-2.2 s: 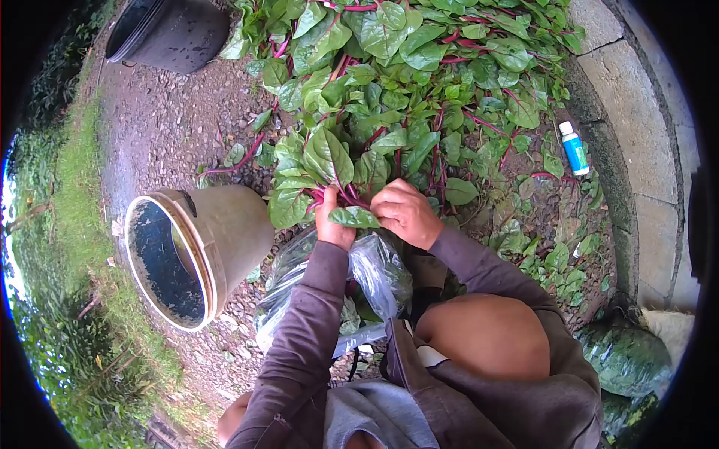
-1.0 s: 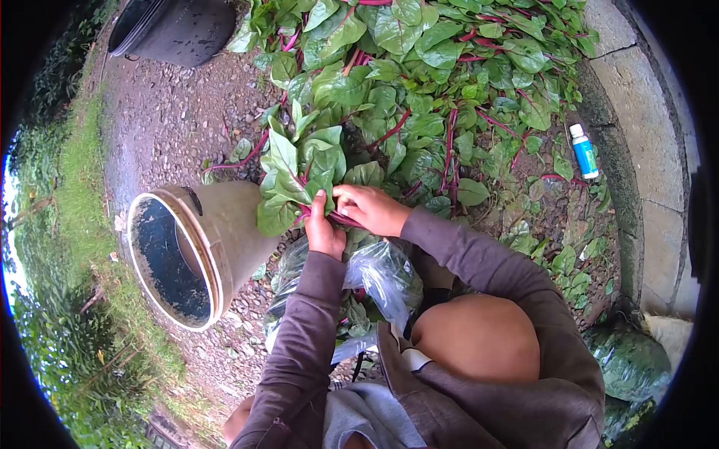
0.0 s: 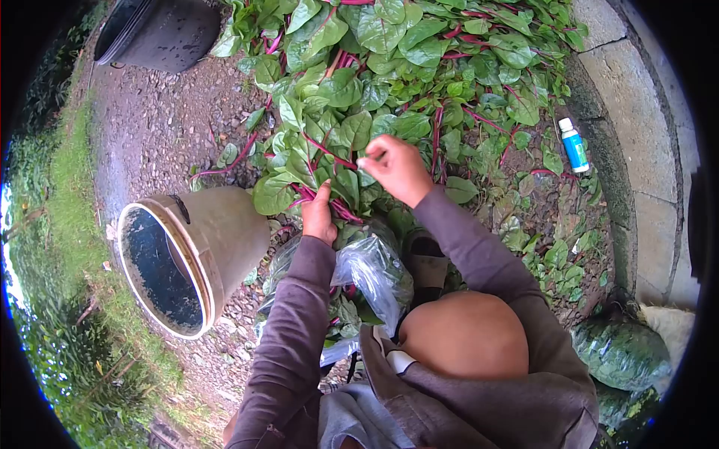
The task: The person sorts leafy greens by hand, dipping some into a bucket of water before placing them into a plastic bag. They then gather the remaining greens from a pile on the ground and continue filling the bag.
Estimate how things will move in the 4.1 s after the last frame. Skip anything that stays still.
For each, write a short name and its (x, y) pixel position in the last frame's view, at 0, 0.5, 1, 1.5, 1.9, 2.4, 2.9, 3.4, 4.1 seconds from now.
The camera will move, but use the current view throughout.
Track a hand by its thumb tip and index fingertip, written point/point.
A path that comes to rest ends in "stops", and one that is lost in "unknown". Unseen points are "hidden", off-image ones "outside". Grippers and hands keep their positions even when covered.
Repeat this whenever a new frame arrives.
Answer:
bunch of red-stemmed leafy greens: (315, 166) (311, 162) (310, 167) (302, 164) (307, 167) (317, 171) (319, 162) (326, 158) (334, 150)
left hand: (327, 181)/(328, 175) (328, 181)/(330, 177) (329, 181)/(332, 176) (330, 178)/(332, 177) (328, 179)/(328, 175) (335, 182)/(333, 179) (336, 176)/(338, 179) (358, 187)/(355, 200) (323, 262)/(300, 231)
right hand: (362, 161)/(373, 153) (438, 180)/(448, 172) (398, 137)/(404, 107) (362, 161)/(349, 120) (355, 218)/(348, 183) (436, 182)/(448, 175) (377, 195)/(385, 180) (382, 159)/(390, 147) (359, 165)/(359, 150)

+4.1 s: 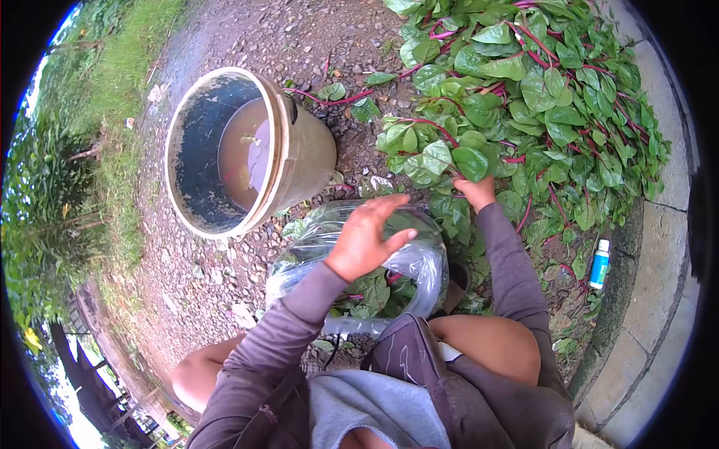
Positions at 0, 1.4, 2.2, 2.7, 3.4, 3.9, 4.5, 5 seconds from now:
bunch of red-stemmed leafy greens: (440, 152) (244, 142) (181, 144) (235, 141) (384, 154) (341, 236) (345, 264) (330, 272)
clear plastic bag: (365, 275) (347, 249) (356, 275) (356, 280) (337, 273) (352, 279) (300, 294) (332, 259)
left hand: (411, 238)/(405, 200) (270, 260)/(282, 261) (282, 290)/(266, 272) (270, 285)/(280, 282) (239, 232)/(246, 237) (246, 239)/(257, 245) (215, 278)/(229, 284) (235, 262)/(242, 247)
right hand: (454, 177)/(459, 165) (261, 150)/(242, 135) (222, 106)/(169, 83) (296, 136)/(285, 101) (414, 166)/(414, 152) (335, 214)/(330, 201) (345, 238)/(335, 227) (383, 268)/(372, 222)

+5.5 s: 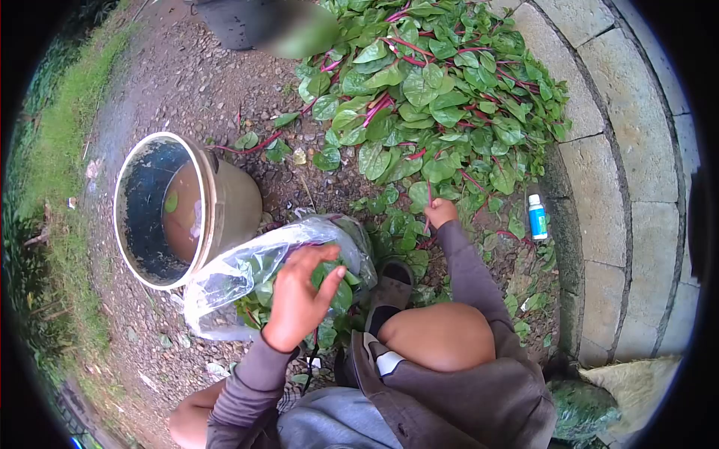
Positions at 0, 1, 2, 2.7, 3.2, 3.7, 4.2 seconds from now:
bunch of red-stemmed leafy greens: hidden (338, 192) (353, 186) stops
left hand: (339, 272)/(332, 249) (341, 186)/(353, 186) (368, 195)/(371, 190) (371, 195)/(374, 188) (373, 203)/(374, 197) stops
right hand: (422, 207)/(431, 211) (403, 163)/(402, 159) (471, 115)/(473, 83) (476, 76)/(474, 63) (464, 72)/(469, 50) (488, 83)/(482, 59) (496, 80)/(485, 57)

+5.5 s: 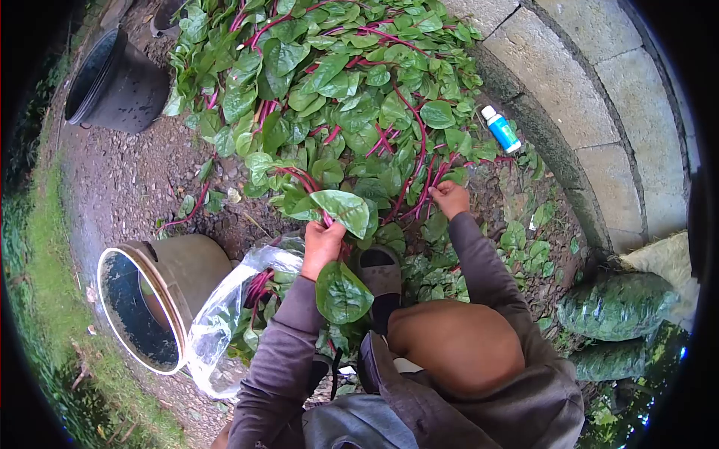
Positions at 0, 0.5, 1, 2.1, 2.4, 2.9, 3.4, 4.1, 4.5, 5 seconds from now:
bunch of red-stemmed leafy greens: (328, 216) (340, 208) (338, 203) (334, 207) (339, 213) (330, 198) (316, 199) (321, 199) (304, 204) (318, 204)
left hand: (347, 212)/(349, 212) (351, 206)/(355, 211) (355, 204)/(357, 203) (345, 209)/(346, 208) (349, 212)/(347, 208) (347, 200)/(351, 197) (330, 203)/(324, 195) (340, 213)/(338, 201) (324, 213)/(320, 206) (333, 212)/(337, 206)
right hand: (431, 189)/(438, 193) (438, 181)/(443, 182) (361, 223)/(364, 214) (407, 160)/(409, 152) (410, 156)/(419, 154) (364, 196)/(362, 189) (424, 185)/(423, 186) (372, 160)/(371, 160) (384, 143)/(400, 143) (355, 235)/(353, 219)

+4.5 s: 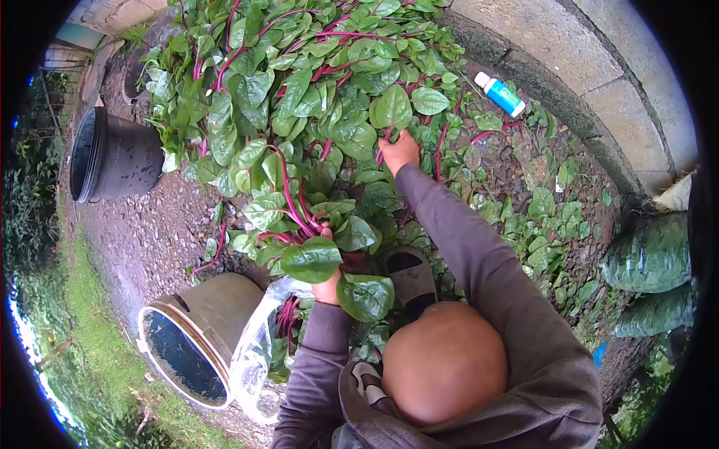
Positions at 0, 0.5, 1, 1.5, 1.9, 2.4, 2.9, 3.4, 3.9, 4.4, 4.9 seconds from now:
bunch of red-stemmed leafy greens: (309, 230) (323, 225) (326, 227) (325, 228) (319, 219) (330, 230) (329, 231) (331, 229) (327, 225) (326, 230) (343, 206)
left hand: (330, 234)/(326, 227) (339, 231)/(344, 223) (336, 227)/(335, 221) (345, 228)/(339, 225) (340, 227)/(343, 220) (349, 228)/(341, 221) (349, 231)/(343, 224) (350, 227)/(343, 222) (349, 228)/(355, 230) (353, 221)/(348, 224) (361, 216)/(370, 213)
right hand: (379, 143)/(396, 138) (364, 251)/(361, 234) (424, 175)/(430, 174) (441, 180)/(448, 175) (362, 258)/(359, 242) (435, 175)/(446, 174) (450, 166)/(454, 164) (446, 164)/(452, 164) (384, 161)/(390, 157) (410, 197)/(416, 171) (371, 236)/(363, 201)

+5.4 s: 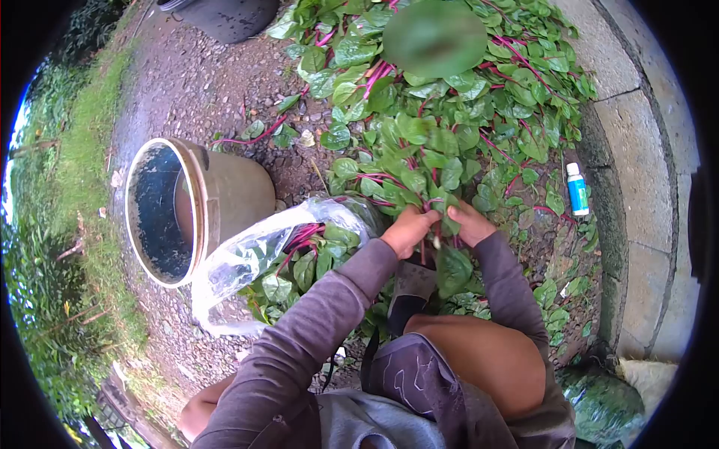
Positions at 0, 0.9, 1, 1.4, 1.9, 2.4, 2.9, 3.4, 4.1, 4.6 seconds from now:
bunch of red-stemmed leafy greens: (421, 180) (66, 114) (56, 170) (184, 206) (160, 228) (179, 216) (187, 264) (250, 269) (262, 286) (256, 301)
clear plastic bag: (286, 264) (286, 264) (286, 264) (277, 265) (281, 271) (278, 280) (280, 283) (278, 288) (246, 314) (267, 262)
left hand: (440, 210)/(443, 214) (222, 336)/(181, 325) (227, 329)/(187, 317) (226, 311)/(204, 290) (230, 319)/(203, 294) (223, 327)/(212, 313) (201, 299)/(211, 295) (192, 290)/(190, 293) (181, 337)/(180, 322) (307, 330)/(284, 294)
right hand: (446, 212)/(434, 198) (114, 164)/(105, 139) (97, 207)/(85, 184) (202, 215)/(195, 203) (149, 216)/(149, 208) (191, 227)/(168, 183) (226, 299)/(206, 271) (303, 290)/(271, 274) (320, 293)/(309, 270) (291, 284)/(268, 238)

